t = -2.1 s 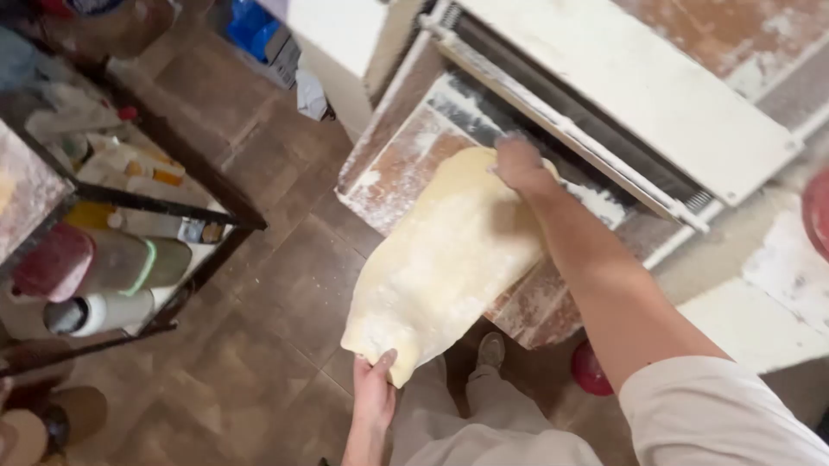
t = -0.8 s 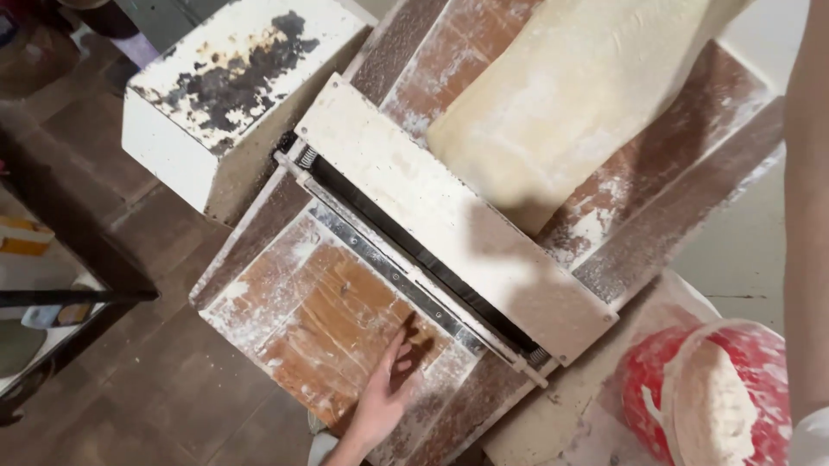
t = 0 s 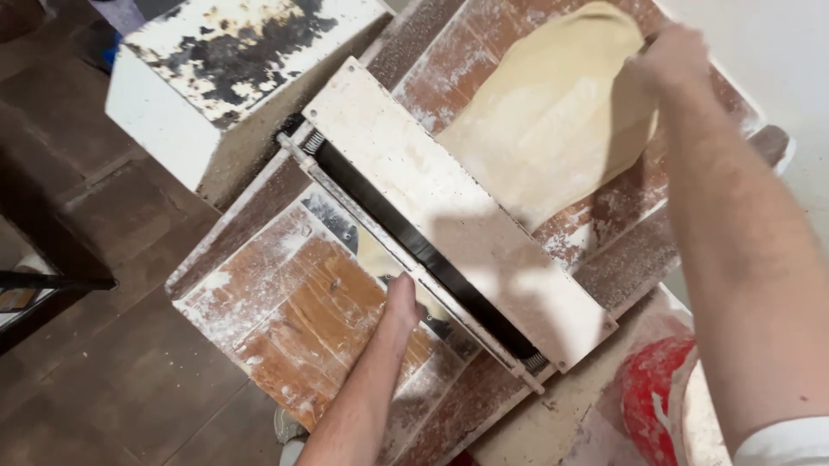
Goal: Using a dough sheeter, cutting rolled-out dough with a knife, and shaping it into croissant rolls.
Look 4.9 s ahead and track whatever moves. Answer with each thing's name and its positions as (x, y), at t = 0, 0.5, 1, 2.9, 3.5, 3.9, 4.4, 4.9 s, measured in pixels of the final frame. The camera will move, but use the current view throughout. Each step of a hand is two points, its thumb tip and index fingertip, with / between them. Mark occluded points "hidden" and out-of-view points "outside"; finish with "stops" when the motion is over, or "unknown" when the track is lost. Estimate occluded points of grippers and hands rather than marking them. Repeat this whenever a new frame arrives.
pale dough sheet: (544, 123) (403, 273) (366, 304) outside outside outside outside outside
left hand: (411, 265)/(417, 261) (370, 332)/(368, 313) (313, 394)/(319, 368) outside outside unknown
right hand: (630, 64)/(654, 48) (723, 216)/(732, 153) outside (132, 459)/(110, 457) outside outside outside outside

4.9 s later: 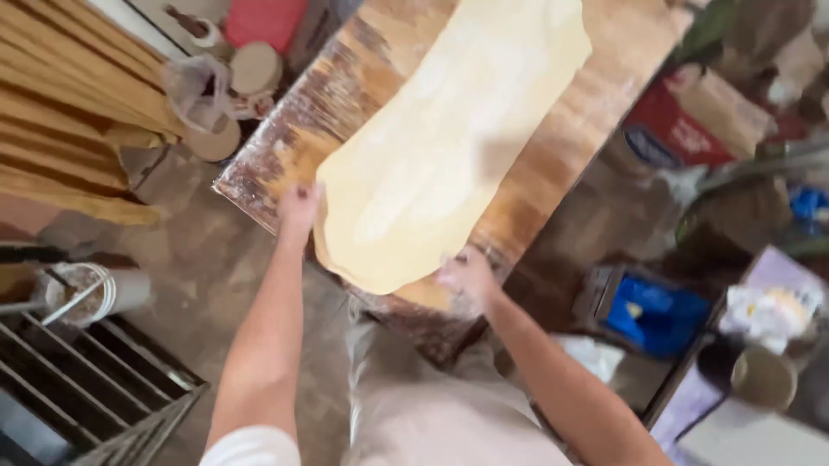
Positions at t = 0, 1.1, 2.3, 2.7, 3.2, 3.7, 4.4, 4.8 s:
pale dough sheet: (447, 136) (429, 145) stops
wooden-handled knife: hidden outside (412, 111) (425, 119) (444, 133) (494, 167) (552, 197) (657, 26)
left hand: (318, 188)/(312, 194) (370, 289)/(358, 290) (372, 286)/(349, 283) (393, 309)/(376, 304) (426, 349)/(412, 341) (445, 355)/(431, 347) (487, 319)/(471, 309) (411, 299)/(387, 301)
right hand: (443, 257)/(443, 255) outside (433, 128)/(442, 119) (448, 140)/(455, 130) (470, 154)/(477, 144) (515, 185)/(518, 171) (593, 222)/(596, 208) (656, 67)/(661, 35)

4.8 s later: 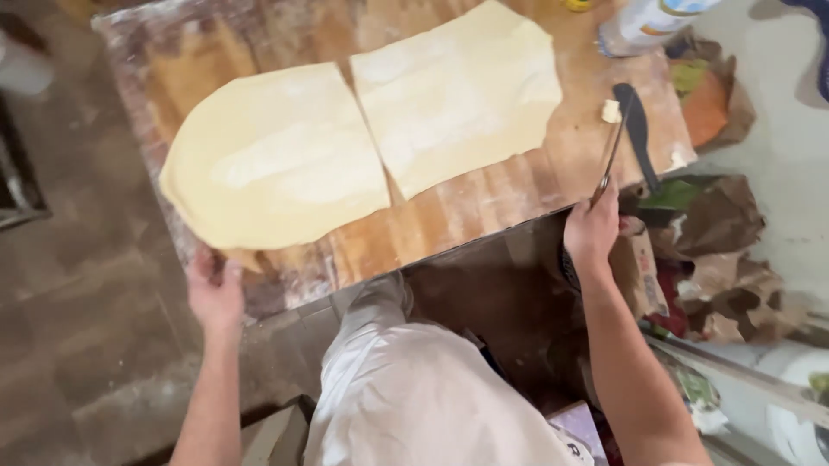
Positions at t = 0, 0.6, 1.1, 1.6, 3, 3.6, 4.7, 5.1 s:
pale dough sheet: (275, 158) (281, 155) (276, 161) (246, 140) (288, 170) (287, 146) (264, 139) (264, 139)
wooden-handled knife: (609, 166) (611, 141) (611, 141) (611, 141) (611, 141) (611, 141) (611, 141) (617, 126)
left hand: (236, 260)/(213, 247) (237, 229)/(229, 223) (236, 228)/(238, 223) (205, 186)/(203, 179) (206, 155)/(204, 161) (188, 96)/(175, 99) (315, 142)/(298, 99) (370, 201)/(357, 157)
right hand: (585, 201)/(607, 176) (522, 126)/(536, 98) (371, 86)/(361, 71) (332, 129)/(341, 121) (331, 107)/(340, 123) (312, 68)/(327, 59) (448, 101)/(457, 73) (586, 155)/(604, 155)

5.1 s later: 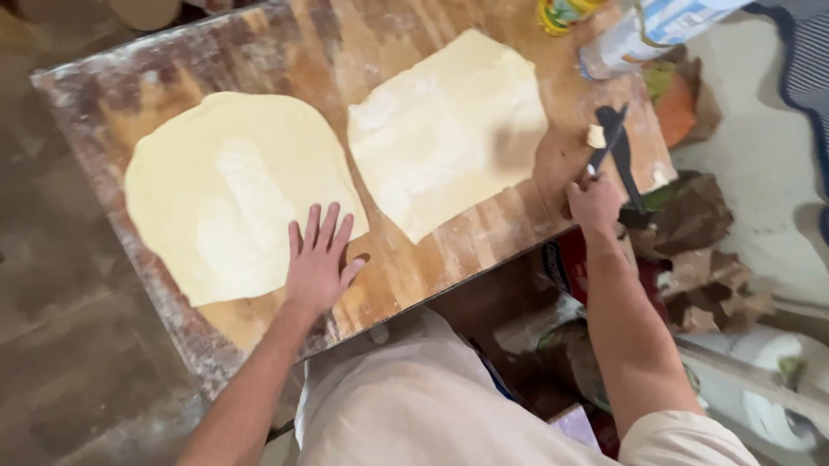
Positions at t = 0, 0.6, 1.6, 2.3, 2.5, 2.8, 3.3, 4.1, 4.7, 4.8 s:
wooden-handled knife: (600, 155) (286, 167) (221, 171) (252, 207) (260, 244) (270, 261) (307, 310) (574, 210) (644, 113) (650, 104)
left hand: (366, 260)/(348, 215) (178, 306)/(166, 294) (178, 314)/(173, 294) (178, 310)/(174, 289) (181, 309)/(179, 291) (181, 309)/(178, 291) (184, 312)/(183, 293) (278, 286)/(278, 271) (395, 204)/(398, 209) (395, 194)/(395, 202)
right hand: (572, 184)/(589, 182) (306, 209)/(314, 200) (231, 202)/(253, 198) (268, 242)/(283, 234) (269, 265)/(285, 265) (284, 292)/(305, 279) (318, 346)/(337, 329) (565, 249)/(578, 240) (642, 156)/(654, 143) (614, 137)/(620, 130)

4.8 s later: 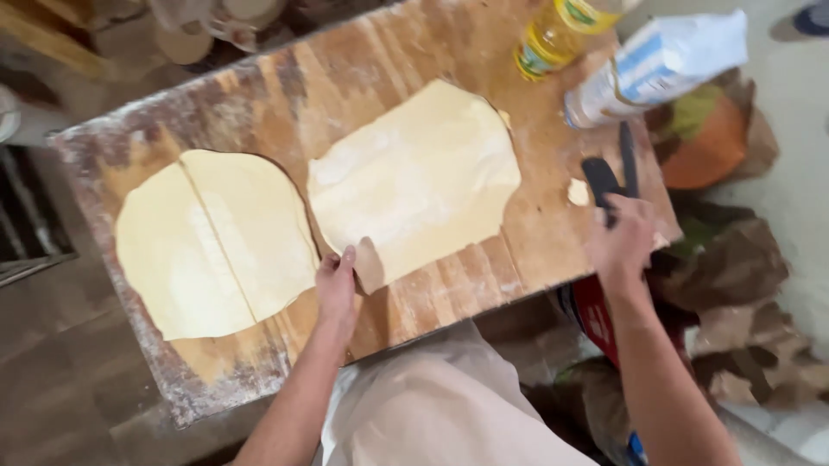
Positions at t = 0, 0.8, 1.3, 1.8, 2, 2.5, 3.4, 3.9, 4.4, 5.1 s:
pale dough sheet: (179, 254) (179, 254) (193, 258) (199, 299) (181, 319) (198, 316) (254, 285) (262, 290) (199, 333) outside
squarish dough piece: (414, 181) (480, 154) (451, 167) (451, 167) (451, 167) (451, 167) (451, 167) (451, 167) (451, 167) hidden
narrow dough piece: (256, 230) (256, 230) (256, 230) (277, 226) (260, 226) (120, 228) (224, 183) (212, 172) (212, 172) hidden
left hand: (350, 249)/(353, 255) (358, 214)/(350, 202) (134, 221)/(126, 220) (124, 296)/(109, 292) (113, 337)/(100, 310) (92, 335)/(83, 328) (148, 165)/(113, 147) (184, 273)/(171, 281) (115, 387)/(123, 373) outside
right hand: (587, 204)/(594, 196) (534, 170)/(553, 160) (244, 236)/(243, 202) (278, 191)/(293, 185) (233, 157)/(242, 141) (167, 385)/(191, 330) (285, 195)/(291, 179) (298, 271)/(314, 271) (214, 271)/(223, 267) outside

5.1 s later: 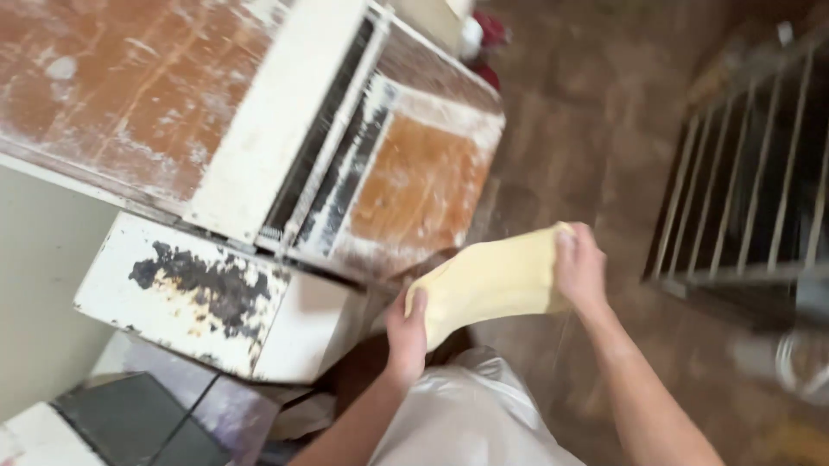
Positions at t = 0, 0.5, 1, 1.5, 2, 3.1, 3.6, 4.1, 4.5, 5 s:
pale dough sheet: (490, 280) (415, 208) (410, 231) (426, 202) (446, 170) hidden (145, 29) (216, 82) (239, 92) (367, 167)
left hand: (425, 289)/(433, 283) (394, 242)/(385, 248) (399, 245)/(386, 257) (423, 208)/(408, 217) (439, 165)/(417, 171) (310, 69)/(267, 108) (383, 129)/(379, 138) (334, 158)/(329, 158) (338, 169)/(341, 171) (399, 168)/(391, 173)
right hand: (561, 232)/(562, 225) (484, 37)/(477, 47) outside outside (507, 9)/(496, 2) unknown

